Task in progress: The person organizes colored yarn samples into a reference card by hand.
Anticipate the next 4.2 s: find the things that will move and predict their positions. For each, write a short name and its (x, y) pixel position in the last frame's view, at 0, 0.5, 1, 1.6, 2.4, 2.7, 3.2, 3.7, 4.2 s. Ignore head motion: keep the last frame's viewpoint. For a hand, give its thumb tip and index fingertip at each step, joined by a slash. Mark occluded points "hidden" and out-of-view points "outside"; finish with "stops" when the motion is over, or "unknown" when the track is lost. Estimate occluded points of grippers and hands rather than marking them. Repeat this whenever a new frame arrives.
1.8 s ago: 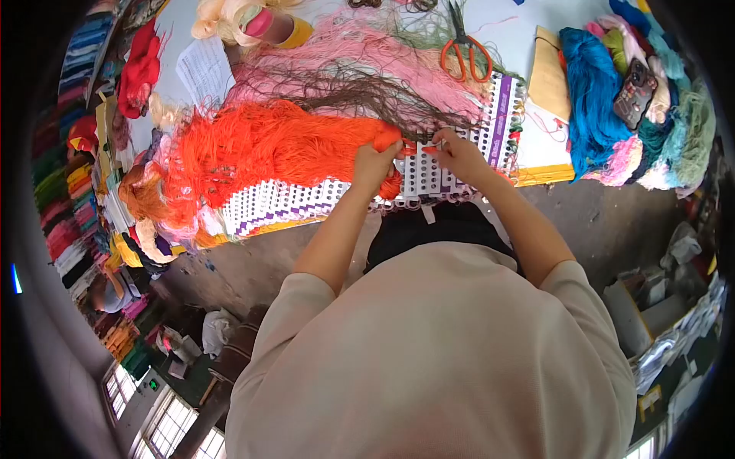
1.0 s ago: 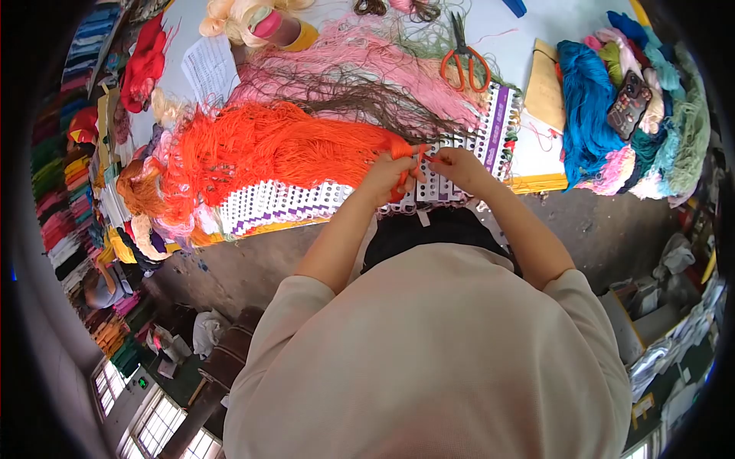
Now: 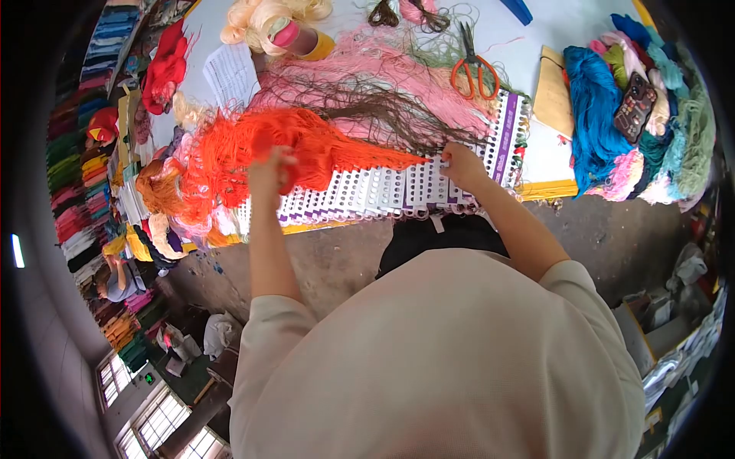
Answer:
large orange yarn skein: (258, 149) (285, 149) (279, 146) (275, 149) (268, 153) (268, 150) (264, 152) (232, 167) (185, 202)
left hand: (278, 146)/(288, 151) (358, 160)/(362, 172) (359, 158)/(362, 171) (359, 158)/(362, 171) (358, 159)/(362, 173) (359, 158)/(363, 173) (357, 159)/(362, 173) (306, 165)/(316, 174) (255, 179)/(285, 173)
right hand: (444, 171)/(449, 161) (448, 156)/(449, 158) (431, 138)/(430, 142) (377, 144)/(379, 139) (331, 69)/(333, 76) outside unknown

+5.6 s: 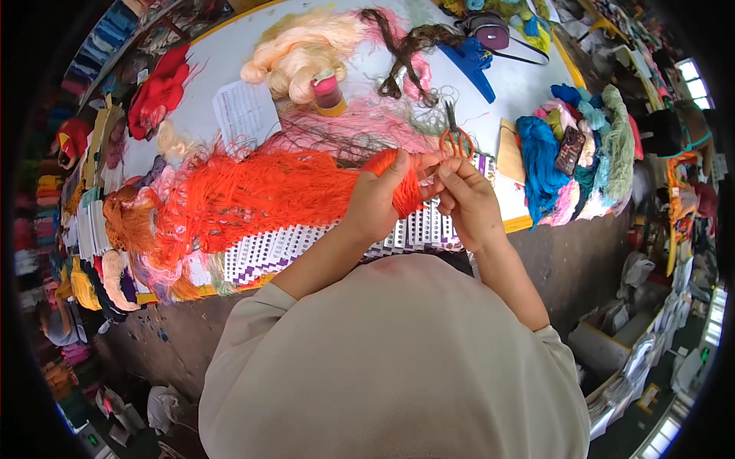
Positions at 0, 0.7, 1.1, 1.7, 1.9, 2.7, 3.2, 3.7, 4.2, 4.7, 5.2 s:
large orange yarn skein: (296, 189) (296, 190) (296, 192) (305, 194) (305, 195) (267, 187) (309, 185) (340, 190) (347, 188) (338, 185) (338, 191)
small bunch of orange strands: hidden hidden (440, 162) (446, 169) (446, 169) (531, 193) (545, 222) (447, 205) (444, 202) (433, 204) (438, 209)
left hand: (397, 150)/(433, 159) (406, 153)/(438, 151) (405, 155)/(437, 156) (419, 168)/(441, 164) (423, 169)/(442, 165) (262, 166)/(265, 161) (379, 188)/(388, 190) (436, 204)/(436, 211) (432, 204)/(430, 210) (422, 196)/(422, 200) (433, 211)/(426, 213)
right hand: (442, 172)/(436, 173) (428, 180)/(427, 176) (446, 171)/(443, 173) (449, 177)/(443, 177) (444, 178)/(440, 177) (577, 187)/(575, 189) (503, 199)/(502, 200) (446, 202)/(446, 201) (446, 204)/(446, 203) (445, 206)/(446, 205) (443, 210)/(444, 204)

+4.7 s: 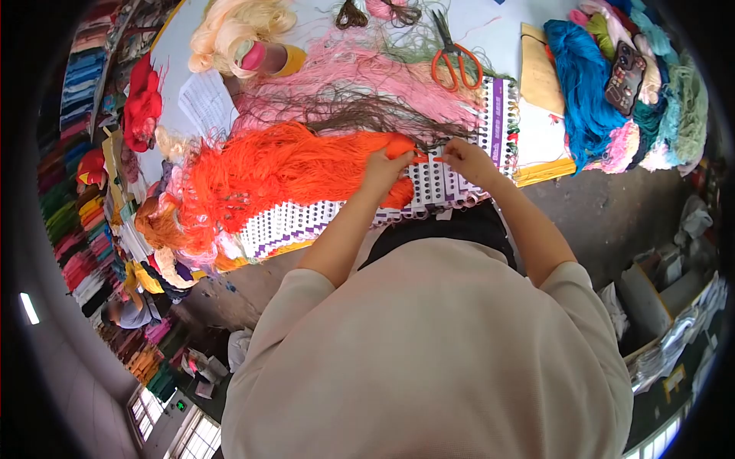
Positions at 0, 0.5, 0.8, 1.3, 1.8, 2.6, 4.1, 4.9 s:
large orange yarn skein: (299, 168) (307, 167) (272, 171) (265, 183) (258, 191) (248, 208) (236, 239) (251, 224)
small bunch of orange strands: (427, 160) (436, 163) (397, 159) (401, 161) (389, 153) hidden hidden hidden
left hand: (409, 153)/(412, 156) (430, 166)/(424, 168) (327, 156)/(344, 167) (323, 162)/(339, 174) (300, 160)/(322, 162) (353, 163)/(386, 151) (383, 199)/(405, 174) (363, 164)/(382, 159)
right hand: (446, 159)/(448, 156) (439, 168)/(444, 156) (441, 169)/(447, 157) (440, 169)/(445, 155) (441, 167)/(447, 158) (419, 163)/(421, 160) (414, 201)/(410, 196) (442, 212)/(436, 215)

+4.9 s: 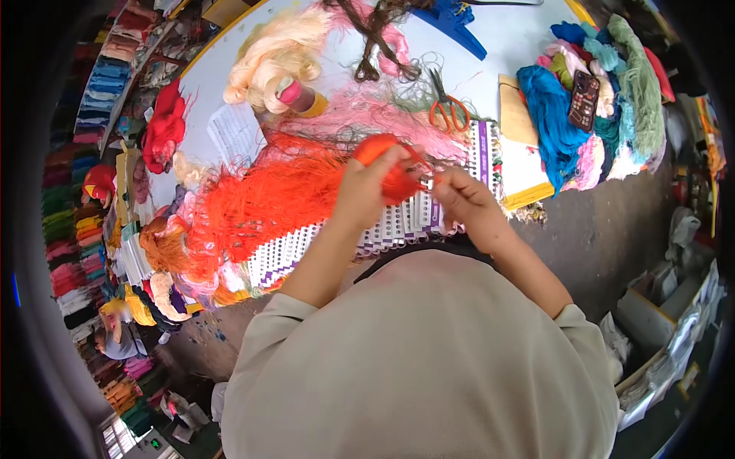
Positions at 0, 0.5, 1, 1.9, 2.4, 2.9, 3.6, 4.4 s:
large orange yarn skein: (299, 193) (267, 197) (337, 180) (336, 171) (339, 171) (335, 172) (294, 180) (288, 198)
small bunch of orange strands: (424, 178) (566, 211) (462, 178) (438, 177) (443, 179) (441, 180) hidden hidden
left hand: (392, 151)/(404, 150) (230, 189)/(231, 184) (442, 186)/(442, 192) (422, 174)/(422, 180) (436, 173)/(433, 177) (425, 177)/(422, 180) (367, 146)/(391, 145) (400, 160)/(411, 153)
right hand: (448, 180)/(443, 187) (634, 219)/(636, 219) (460, 178)/(460, 177) (454, 179)/(456, 180) (455, 180)/(456, 180) (451, 192)/(454, 182) (432, 168)/(434, 164) (422, 164)/(419, 166)

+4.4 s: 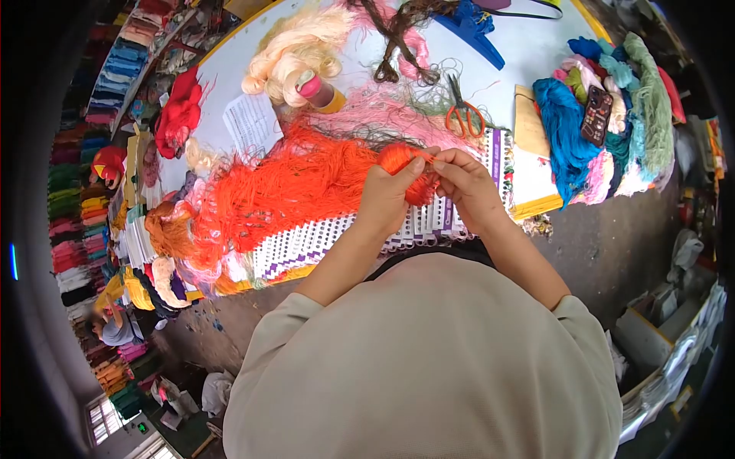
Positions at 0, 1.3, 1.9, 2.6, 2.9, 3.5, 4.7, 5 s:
large orange yarn skein: (305, 186) (260, 209) (238, 209) (349, 177) (360, 176) stops
small bunch of orange strands: hidden (425, 147) (554, 182) (475, 179) (472, 177) (460, 178) (477, 184) (468, 183)
left hand: (419, 158)/(429, 152) (400, 148)/(408, 151) (212, 207)/(214, 207) (459, 184)/(460, 190) (467, 185)/(467, 192) (449, 176)/(450, 182) (475, 185)/(480, 184) (459, 183)/(454, 189)
right hand: (440, 163)/(436, 165) (442, 160)/(437, 162) (637, 172)/(632, 172) (473, 179)/(474, 178) (476, 179)/(477, 178) (475, 182)/(477, 181) (477, 176)/(475, 177) (472, 190)/(474, 183)

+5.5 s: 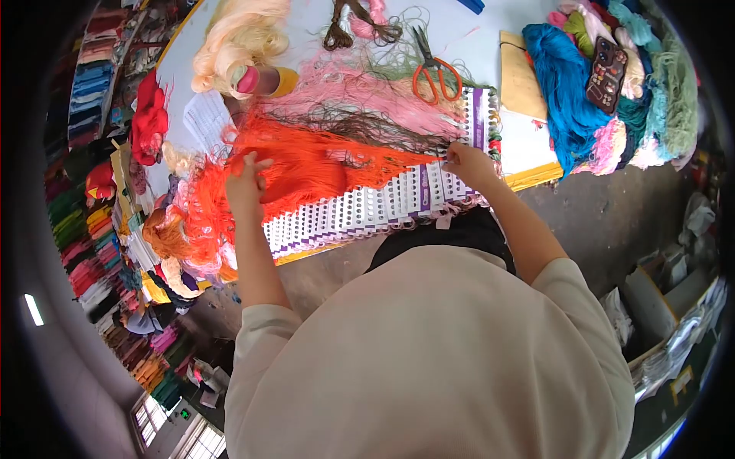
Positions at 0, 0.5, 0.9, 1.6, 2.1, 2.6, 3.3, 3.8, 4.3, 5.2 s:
large orange yarn skein: (266, 174) (248, 213) (237, 229) (233, 246) (230, 246) (227, 241) (226, 241) (254, 197) (269, 185) (340, 153)
small bunch of orange strands: hidden hidden hidden hidden hidden hidden (358, 198) (498, 152) (595, 203) (496, 144)
left hand: (254, 154)/(265, 153) (330, 163)/(369, 142) (340, 185)/(371, 170) (337, 212)/(368, 189) (315, 201)/(358, 186) (311, 191)/(354, 182) (328, 204)/(356, 188) (254, 158)/(257, 162) (347, 150)/(361, 147) (458, 158)/(457, 165)
right hand: (447, 170)/(453, 160) (403, 166)/(404, 164) (375, 201)/(374, 196) (373, 213)/(370, 210) (370, 216)/(371, 209) (384, 198)/(380, 201) (362, 205)/(362, 206) (562, 165)/(550, 159) (563, 164)/(560, 156) (467, 151)/(469, 149)

